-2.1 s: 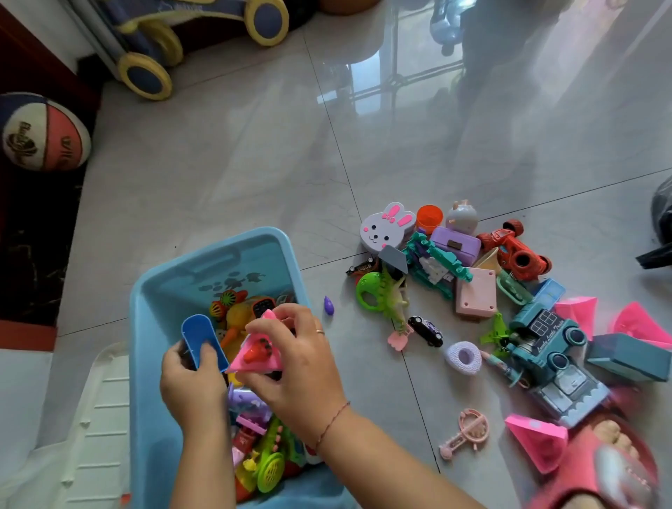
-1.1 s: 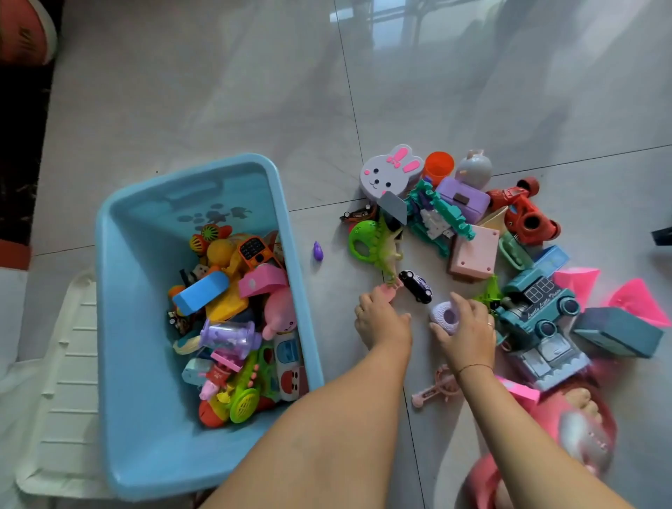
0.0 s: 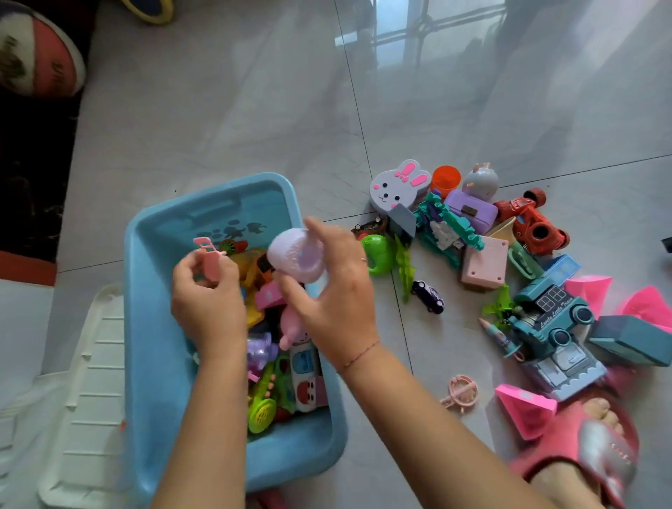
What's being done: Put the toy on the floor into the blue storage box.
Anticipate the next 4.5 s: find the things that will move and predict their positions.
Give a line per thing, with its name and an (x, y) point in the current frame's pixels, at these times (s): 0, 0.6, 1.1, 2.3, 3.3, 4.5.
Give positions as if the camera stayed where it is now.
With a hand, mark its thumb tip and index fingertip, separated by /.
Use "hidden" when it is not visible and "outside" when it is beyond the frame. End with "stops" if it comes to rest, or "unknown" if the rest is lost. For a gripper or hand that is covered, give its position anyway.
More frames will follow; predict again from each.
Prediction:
small pale pink toy: (210, 260) (239, 264) stops
lavender hollow round toy: (296, 255) (259, 284) (259, 284) (259, 284) (259, 284) hidden
green ring rattle: (376, 254) (382, 257) (385, 259) (246, 282) stops
black and white toy car: (427, 296) (427, 296) (432, 293) (239, 362) hidden hidden
green toy dinosaur: (405, 268) (405, 268) (405, 268) (405, 268) (434, 291) (212, 310)
pale pink and brown toy box: (484, 262) (484, 262) (484, 262) (484, 262) (476, 271) (257, 230)
left hand: (221, 255)/(208, 249) (404, 244)/(381, 217) (393, 273)/(373, 238) (327, 244)/(275, 215) (423, 302)/(420, 273) (333, 234)/(307, 197)
right hand: (282, 271)/(309, 221) (412, 297)/(439, 263) (425, 295)/(433, 272) (403, 263)/(428, 236) (467, 277)/(501, 249) (429, 242)/(434, 225)

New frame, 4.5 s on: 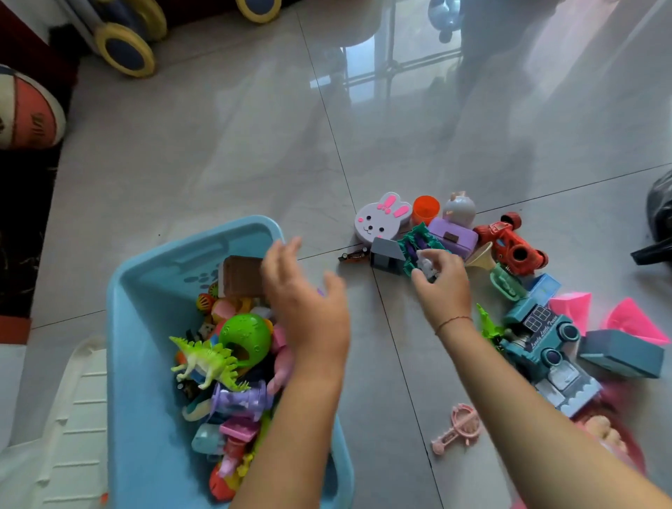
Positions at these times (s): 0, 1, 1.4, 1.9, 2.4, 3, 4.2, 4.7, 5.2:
dark gray wedge toy: (387, 255) (346, 245) (178, 307) stops
teal and purple robot toy: (422, 255) (417, 243) (247, 323) (265, 320) stops
small black and orange car: (355, 255) (355, 255) (355, 255) (355, 255) (360, 250) (356, 241) (189, 335) stops
purple toy chest: (453, 237) (453, 237) (453, 237) (453, 237) (446, 241) (419, 264) hidden hidden (287, 477)
tiny purple eggplant toy: (320, 297) (320, 297) (320, 297) (320, 297) (320, 297) hidden hidden hidden (271, 254)
cream and green toy trumpet: (498, 274) (498, 274) (498, 274) (498, 274) (498, 274) (498, 274) (492, 268) (443, 285) (367, 261)
left hand: (324, 274)/(295, 240) (344, 218)/(329, 234) (162, 299)/(129, 312) (251, 230)/(231, 222) (368, 252)/(349, 236) (361, 237)/(352, 252) (342, 292)/(312, 274) (339, 301)/(343, 293) (281, 252)/(270, 237)
right hand: (417, 272)/(420, 256) (419, 249)/(442, 245) (237, 353)/(270, 329) (344, 292)/(350, 286) (437, 255)/(459, 222) (407, 269)/(425, 256) (483, 292)/(503, 268) (442, 293)/(449, 276) (352, 257)/(361, 250)

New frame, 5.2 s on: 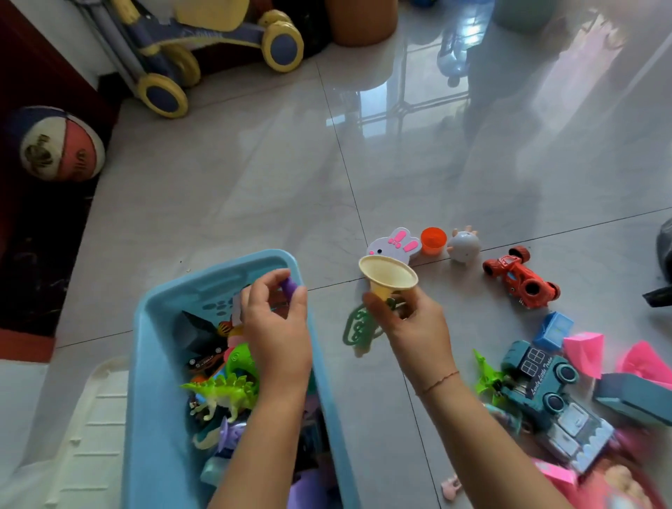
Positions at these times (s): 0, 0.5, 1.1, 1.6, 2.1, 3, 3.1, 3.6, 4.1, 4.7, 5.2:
cream and green toy trumpet: (378, 297) (246, 430) stops
pale pink rattle wand: (452, 487) (452, 487) (476, 462) (440, 425) (208, 380) (220, 505) stops
teal toy truck: (538, 380) (538, 380) (511, 371) (486, 374) (374, 367) (285, 445) stops
teal and pink toy syringe: (504, 417) (504, 417) (504, 417) (504, 417) (504, 417) (504, 417) (504, 417) (473, 444) (371, 346) (263, 362) (184, 374)
gray toy house: (576, 436) (576, 436) (576, 436) (576, 436) (576, 436) (576, 436) (576, 436) (527, 413) (480, 320) (208, 325) (208, 325)
green toy airplane: (486, 375) (486, 375) (486, 375) (486, 375) (486, 375) (486, 375) (486, 375) (486, 375) (486, 375) (486, 375) (458, 376)
pink toy cake slice: (556, 475) (556, 475) (556, 475) (556, 475) (556, 475) (556, 475) (556, 475) (556, 475) (556, 475) (556, 475) (513, 459)
left hand: (298, 286)/(289, 272) (322, 314)/(304, 298) outside/(457, 474) (435, 448)/(427, 437) (240, 391)/(245, 395) (451, 401)/(432, 367) (477, 417)/(464, 382) (441, 452)/(450, 432) (385, 369)/(382, 369) (282, 329)/(270, 315) (454, 386)/(459, 345)
right hand: (364, 293)/(373, 287) (424, 356)/(437, 336) (483, 384)/(519, 349) (471, 369)/(502, 355) (359, 389)/(382, 328) (478, 414)/(517, 388) (508, 425)/(563, 402) (500, 421)/(558, 398) (453, 317)/(521, 297) (395, 344)/(432, 316) (500, 470)/(530, 434)

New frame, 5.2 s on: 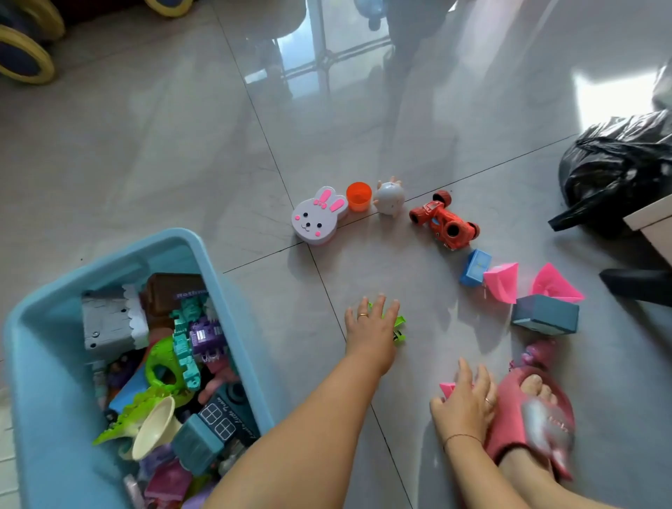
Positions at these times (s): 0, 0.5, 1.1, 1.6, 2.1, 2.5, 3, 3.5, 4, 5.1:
blue storage box: (136, 388) (136, 388) (136, 388) (151, 433) (244, 377) (324, 344) (321, 319) stops
green toy airplane: (395, 326) (368, 341) (159, 347) (313, 284) stops
pink toy cake slice: (448, 390) (424, 386) (280, 320) (402, 331) stops
gray-teal toy appliance: (545, 315) (545, 315) (545, 315) (545, 315) (545, 315) (545, 315) (545, 315) (551, 314) (538, 283) (283, 291)
small pink toy figure: (537, 355) (537, 355) (537, 355) (537, 355) (537, 355) (537, 355) (537, 355) (540, 350) (539, 327) (328, 309)
hollow pink wedge: (554, 284) (554, 284) (554, 284) (554, 284) (554, 284) (554, 284) (554, 284) (554, 284) (554, 284) (539, 287)
left hand: (391, 337)/(392, 297) (376, 355)/(364, 330) (177, 345)/(126, 344) (67, 477)/(37, 501) (156, 395)/(130, 398) (259, 357)/(209, 366) (515, 295)/(476, 247) (553, 330)/(550, 278) (556, 305)/(539, 268) (501, 310)/(510, 262)
right hand: (438, 402)/(462, 365) (424, 398)/(440, 359) (245, 323)/(272, 285) (226, 395)/(258, 375) (333, 366)/(344, 365) (427, 356)/(425, 341) (575, 317)/(554, 267) (533, 349)/(561, 338) (531, 328)/(552, 313) (525, 307)/(535, 258)

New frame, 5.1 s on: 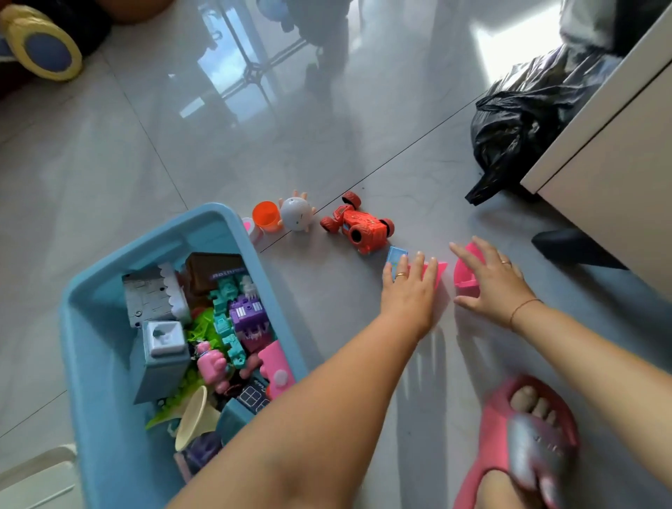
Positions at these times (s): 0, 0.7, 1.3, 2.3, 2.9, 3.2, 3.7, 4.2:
hollow pink wedge: (437, 273) (424, 278) (155, 429) hidden (38, 504) stops
hollow pink wedge: (468, 271) (459, 271) (232, 413) hidden hidden (86, 454) stops
red toy vehicle: (358, 225) (358, 225) (358, 225) (356, 221) (363, 256) (389, 250) (166, 434) (20, 461)
small blue toy block: (397, 258) (397, 258) (397, 258) (390, 257) (414, 307) (435, 271) (276, 351) (136, 342)
left hand: (427, 308)/(427, 253) (427, 297)/(411, 287) (180, 444)/(154, 442) (372, 245)/(354, 199) (379, 281)/(367, 250) (399, 267)/(371, 262) (43, 466)/(94, 454) (177, 470)/(155, 423)
right hand: (454, 298)/(454, 242) (440, 282)/(451, 248) (181, 483)/(167, 407) (374, 281)/(382, 219) (401, 314)/(415, 262) (408, 280)/(448, 229) (232, 421)/(187, 341) (242, 406)/(257, 339)

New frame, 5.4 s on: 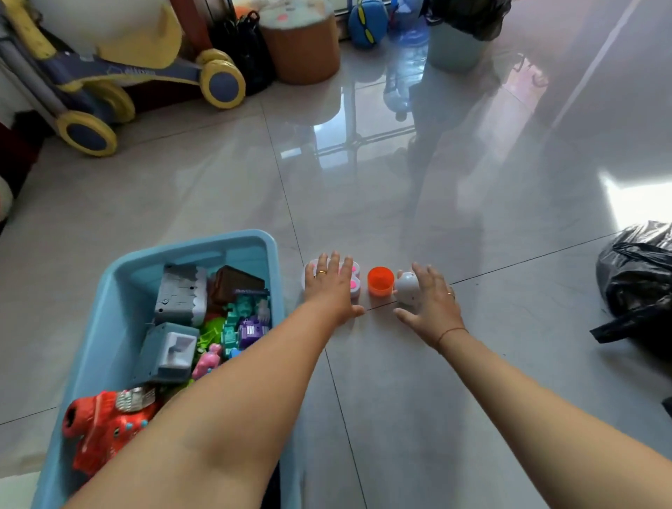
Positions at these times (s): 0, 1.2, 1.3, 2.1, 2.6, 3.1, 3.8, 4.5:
white bunny-shaped box: (334, 279) (107, 404) outside (213, 310) (144, 318) stops
orange cup: (380, 281) (274, 361) (223, 374) (164, 400) (178, 381) (52, 375) hidden hidden
white round animal toy: (407, 288) (315, 384) hidden hidden hidden (191, 353) (166, 364) (166, 364)
left hand: (364, 304)/(346, 251) (183, 401)/(185, 292) (102, 499)/(131, 357) (202, 308)/(263, 272) (104, 335)/(135, 301) (61, 376)/(57, 339) (114, 357)/(125, 315) (145, 328)/(132, 300)
right hand: (394, 309)/(415, 264) (286, 387)/(283, 374) (242, 400)/(238, 386) (178, 430)/(180, 416) (189, 414)/(187, 403) (158, 349)/(177, 314) (166, 366)/(203, 311) (168, 354)/(204, 309)

